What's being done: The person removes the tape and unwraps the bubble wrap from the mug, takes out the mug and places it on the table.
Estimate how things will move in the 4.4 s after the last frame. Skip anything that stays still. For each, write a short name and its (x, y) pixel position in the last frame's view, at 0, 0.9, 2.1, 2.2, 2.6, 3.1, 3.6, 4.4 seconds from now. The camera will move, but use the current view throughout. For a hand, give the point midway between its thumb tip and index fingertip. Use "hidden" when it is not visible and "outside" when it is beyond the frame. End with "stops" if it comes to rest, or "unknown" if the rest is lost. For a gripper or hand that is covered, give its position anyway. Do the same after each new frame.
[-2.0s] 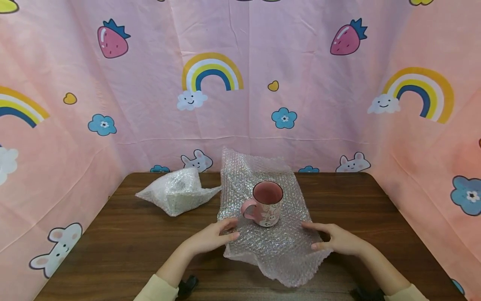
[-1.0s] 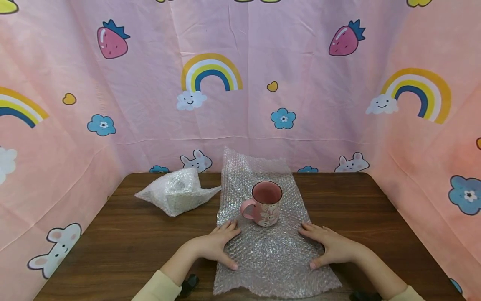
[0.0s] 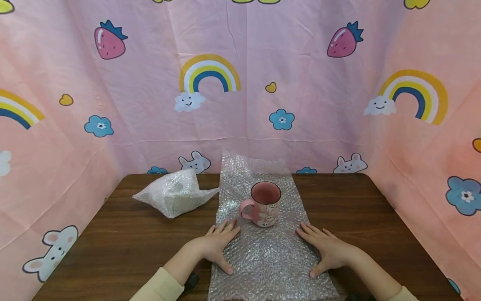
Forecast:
right hand: (294, 250) (293, 249) (279, 201) (277, 199) (269, 196) (266, 195) (264, 199) (261, 200)

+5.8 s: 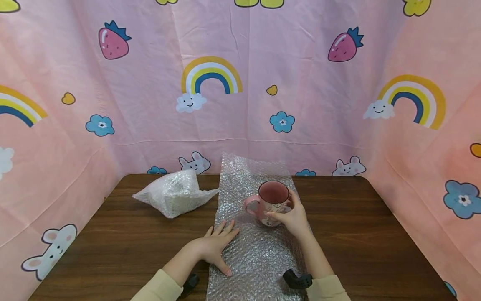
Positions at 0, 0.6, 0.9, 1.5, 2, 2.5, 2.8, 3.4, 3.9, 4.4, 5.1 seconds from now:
pink patterned mug: (272, 204) (286, 200) (294, 198) (313, 195) (323, 195) (329, 195) (330, 196) (336, 196) stops
right hand: (268, 199) (281, 195) (290, 193) (309, 191) (319, 191) (326, 190) (327, 191) (333, 192) stops

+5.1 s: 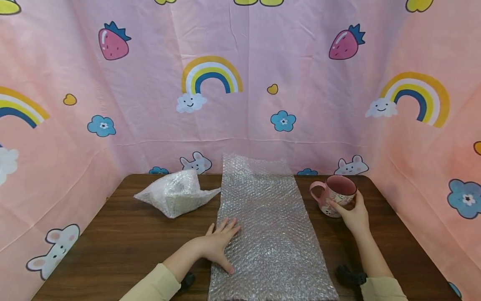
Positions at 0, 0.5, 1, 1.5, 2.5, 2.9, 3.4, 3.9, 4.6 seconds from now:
left hand: (230, 246) (230, 243) (224, 230) (215, 216) (185, 189) (169, 182) (154, 180) (151, 177) unknown
right hand: (335, 193) (339, 193) (336, 189) (323, 184) (276, 179) (254, 181) (231, 183) (219, 186) (200, 189)

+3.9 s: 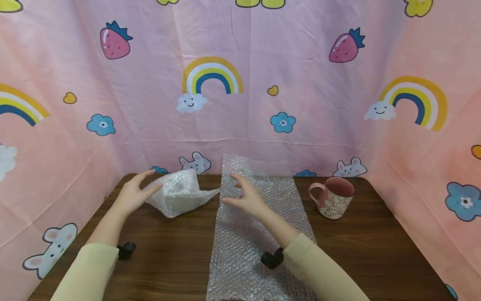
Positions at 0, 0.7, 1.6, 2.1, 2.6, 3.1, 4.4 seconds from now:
bubble-wrapped greenish mug: (177, 194) (177, 194) (176, 194) (174, 195) (174, 196) (174, 197) (189, 189)
right hand: (218, 186) (199, 189) (189, 191) (186, 195) (183, 197) (183, 198) (198, 191)

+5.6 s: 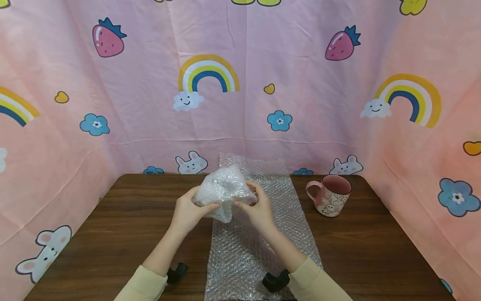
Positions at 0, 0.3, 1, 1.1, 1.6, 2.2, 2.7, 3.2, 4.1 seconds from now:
bubble-wrapped greenish mug: (224, 192) (236, 193) (257, 199) (259, 200) (266, 202) (265, 206) stops
left hand: (206, 195) (218, 196) (240, 201) (242, 202) (249, 206) (248, 210) (247, 211) (246, 211) (240, 196)
right hand: (232, 192) (243, 193) (264, 199) (266, 200) (273, 203) stops

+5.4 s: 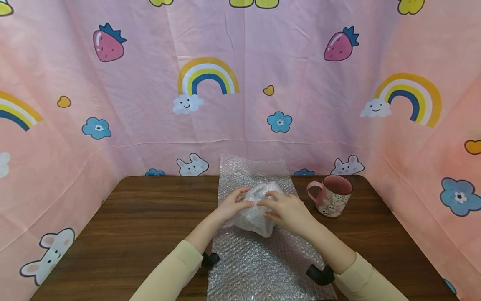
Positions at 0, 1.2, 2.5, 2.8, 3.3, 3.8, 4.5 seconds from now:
right hand: (253, 210) (261, 214) (278, 205) (284, 207) (280, 214) (271, 208) (266, 206)

